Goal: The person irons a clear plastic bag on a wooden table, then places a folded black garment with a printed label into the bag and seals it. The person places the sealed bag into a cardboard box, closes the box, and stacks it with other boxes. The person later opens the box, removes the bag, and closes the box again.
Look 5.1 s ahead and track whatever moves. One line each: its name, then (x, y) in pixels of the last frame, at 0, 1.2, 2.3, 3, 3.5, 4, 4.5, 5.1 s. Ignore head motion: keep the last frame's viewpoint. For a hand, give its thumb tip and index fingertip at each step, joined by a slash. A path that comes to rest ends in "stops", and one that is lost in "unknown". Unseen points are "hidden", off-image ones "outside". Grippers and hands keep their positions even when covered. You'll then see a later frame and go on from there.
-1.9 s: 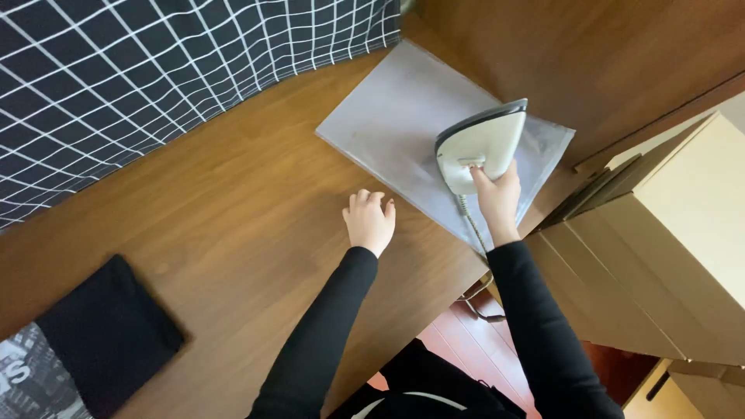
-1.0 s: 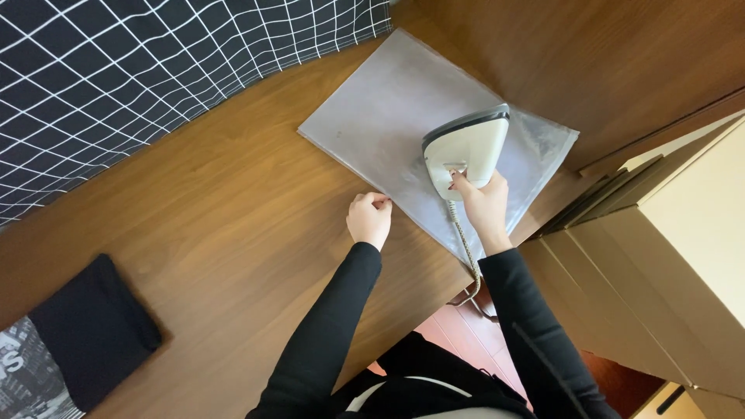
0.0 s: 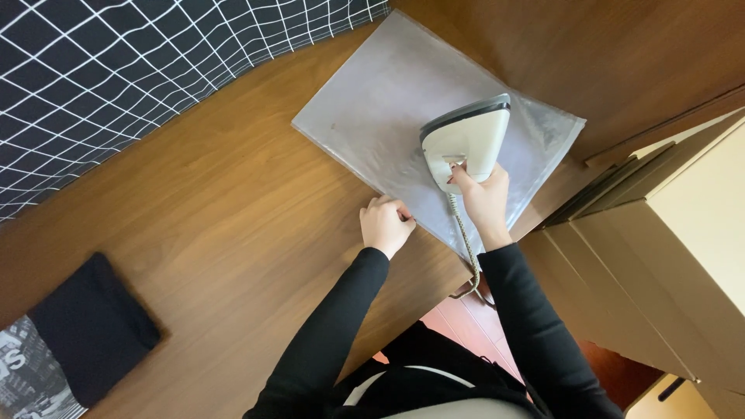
white clothes iron: (466, 141) (490, 120) (456, 121) (447, 134) stops
clear plastic zip bag: (431, 128) (389, 146) (242, 253) (225, 248) (215, 239) (196, 256) (193, 263) (192, 267)
left hand: (409, 221)/(406, 221) (352, 182)/(355, 187) (181, 302)/(150, 295) (221, 288)/(190, 263) (213, 278)/(183, 256) (235, 386)/(218, 345) (233, 382)/(216, 357) (234, 375)/(219, 353)
right hand: (455, 169)/(456, 173) (478, 153)/(477, 157) (424, 156)/(429, 138) (249, 256)/(250, 216) (241, 250)/(241, 213) (256, 365)/(230, 321) (251, 374)/(236, 352) (245, 374)/(233, 362)

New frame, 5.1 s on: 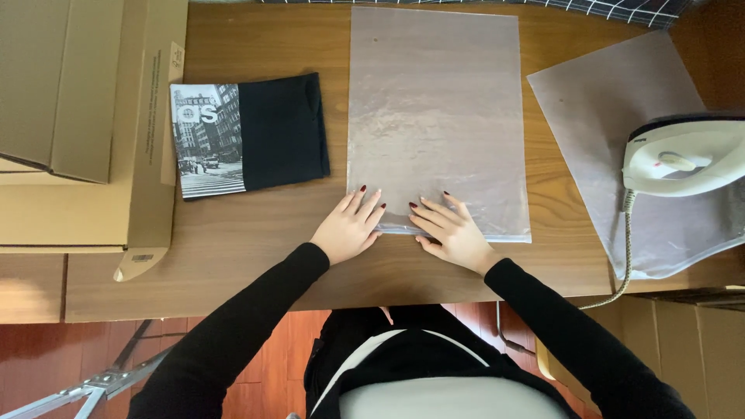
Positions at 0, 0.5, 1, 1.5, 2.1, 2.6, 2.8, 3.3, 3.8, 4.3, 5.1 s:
clear plastic zip bag: (438, 123) (437, 120) (437, 120) (435, 115) (435, 113) (432, 106) (431, 107) (422, 123) (424, 124) (422, 127) (433, 138)
left hand: (380, 234)/(384, 208) (380, 228)/(384, 205) (379, 214)/(379, 207) (376, 224)/(373, 204) (363, 205)/(358, 208) (347, 190)/(347, 194) (341, 178)/(324, 184) (412, 216)/(412, 222) (409, 224)/(412, 222) (407, 229)/(408, 227) (339, 184)/(322, 179)
right hand: (413, 236)/(412, 220) (416, 219)/(415, 218) (409, 234)/(404, 214) (423, 214)/(418, 211) (406, 209)/(403, 208) (468, 211)/(462, 210) (464, 209)/(461, 213) (422, 225)/(417, 226) (426, 232)/(416, 228) (417, 231)/(418, 234) (463, 181)/(464, 199)

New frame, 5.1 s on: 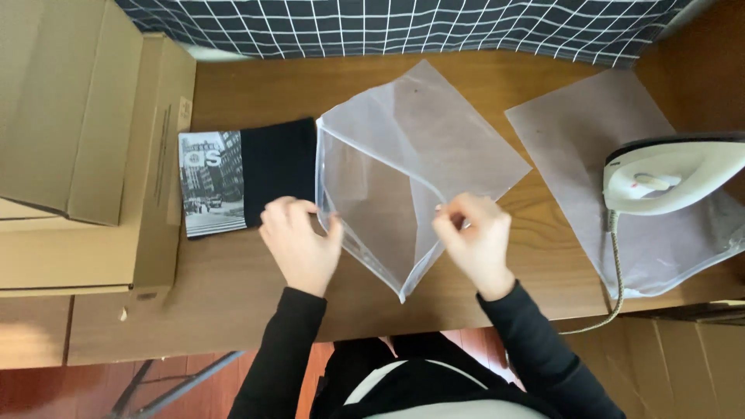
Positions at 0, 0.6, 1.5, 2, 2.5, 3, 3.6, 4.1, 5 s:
clear plastic zip bag: (413, 172) (399, 181) (418, 174) (460, 157) (468, 148) (467, 149) (480, 137) (464, 142) (454, 144)
left hand: (330, 217)/(314, 214) (351, 194)/(358, 184) (309, 151)/(347, 150) (389, 112)/(410, 133) (397, 116)/(424, 123) (397, 146)/(426, 126) (423, 175)/(439, 151) (425, 168)/(431, 136) (292, 193)/(290, 175)
right hand: (443, 210)/(444, 225) (460, 163)/(461, 164) (544, 126)/(545, 125) (583, 156)/(591, 156) (388, 164)/(413, 172) (405, 158)/(419, 169) (398, 157)/(410, 175) (405, 147)/(420, 162) (383, 158)/(398, 173)

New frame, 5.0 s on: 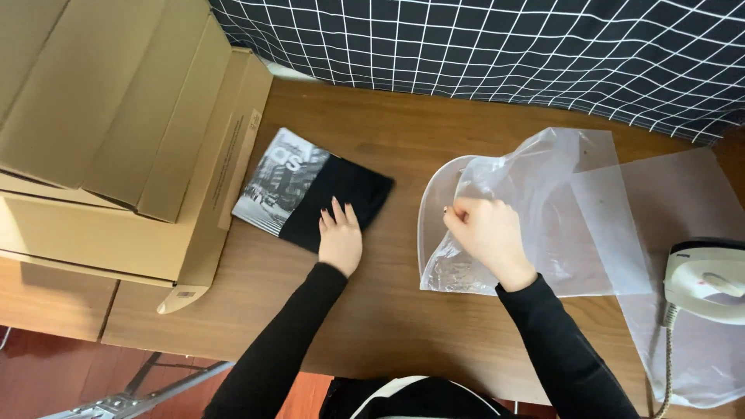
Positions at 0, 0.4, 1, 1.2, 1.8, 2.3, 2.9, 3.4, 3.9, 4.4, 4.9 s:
clear plastic zip bag: (530, 215) (531, 216) (527, 211) (527, 208) (524, 205) (517, 208) (511, 205) (509, 195) stops
folded black printed garment: (312, 194) (329, 222) (328, 217) (328, 217) (328, 217) (328, 217) (328, 217) (328, 217) (328, 217) (330, 224) (335, 221)
left hand: (345, 223)/(346, 205) (398, 236)/(385, 211) (447, 164)/(445, 173) (443, 161)/(442, 172) (454, 154)/(457, 149) (433, 136)/(432, 134) (418, 119)/(414, 130) (425, 124)/(413, 142) (414, 147)/(403, 146) (340, 165)/(322, 159) (331, 164)/(329, 164)
right hand: (449, 213)/(462, 231) (442, 219)/(455, 235) (475, 184)/(479, 198) (502, 149)/(510, 134) (472, 153)/(468, 146) (555, 164)/(570, 150) (552, 166)/(572, 153) (405, 181)/(431, 190) (448, 172)/(457, 184) (437, 175)/(448, 186) (434, 178)/(444, 187)

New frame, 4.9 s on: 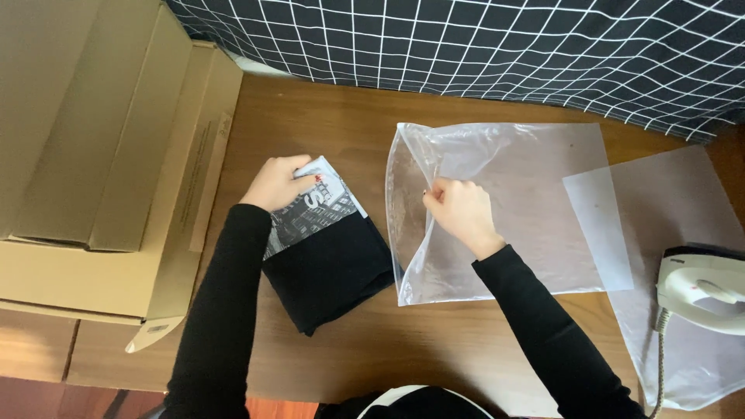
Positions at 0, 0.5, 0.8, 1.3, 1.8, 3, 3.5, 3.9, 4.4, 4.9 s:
clear plastic zip bag: (506, 211) (510, 211) (510, 210) (514, 212) (515, 210) (517, 210) (517, 208) (517, 207) (521, 204) (516, 208)
folded black printed garment: (319, 242) (334, 236) (330, 237) (340, 245) (304, 183) (336, 232) (336, 240) (359, 231) (367, 220) (366, 221)
left hand: (312, 181)/(310, 181) (334, 173)/(321, 151) (300, 191)/(259, 181) (294, 208)/(278, 206) (272, 250)/(234, 250) (386, 200)/(374, 177) (381, 195)/(368, 189) (406, 182)/(392, 180) (409, 175)/(405, 156) (390, 295)/(403, 256)
right hand: (426, 196)/(437, 205) (422, 199)/(435, 207) (420, 199)/(434, 205) (420, 201)/(432, 207) (425, 202)/(435, 207) (419, 201)/(433, 206) (418, 199)/(431, 206) (419, 190)/(428, 204) (416, 210)/(428, 208) (417, 281)/(437, 294)

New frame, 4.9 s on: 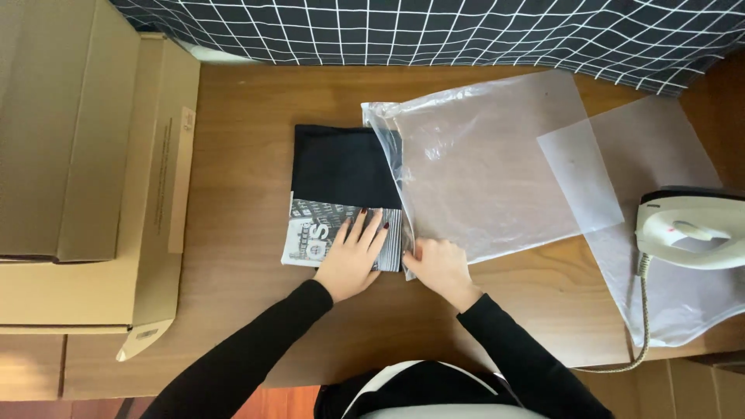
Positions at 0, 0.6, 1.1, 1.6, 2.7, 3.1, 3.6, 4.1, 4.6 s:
clear plastic zip bag: (491, 171) (499, 170) (501, 169) (501, 168) (449, 161) (431, 159) (408, 167) (394, 169) (398, 169)
folded black printed garment: (346, 200) (357, 188) (368, 187) (372, 190) (443, 275) (452, 245) (445, 214) (417, 200) (421, 197)
left hand: (376, 270)/(385, 230) (399, 228)/(403, 209) (411, 250)/(421, 228) (385, 117)/(376, 99) (373, 236)/(370, 244) (376, 253)/(377, 263) (382, 274)/(385, 286) (360, 280)/(359, 288) (470, 282)/(475, 266)
right hand: (401, 254)/(422, 264) (412, 252)/(424, 265) (412, 262)/(431, 270) (392, 260)/(387, 222) (400, 332)/(411, 274) (426, 276)/(424, 231) (422, 249)/(417, 210) (415, 244)/(406, 206) (497, 232)/(508, 201)

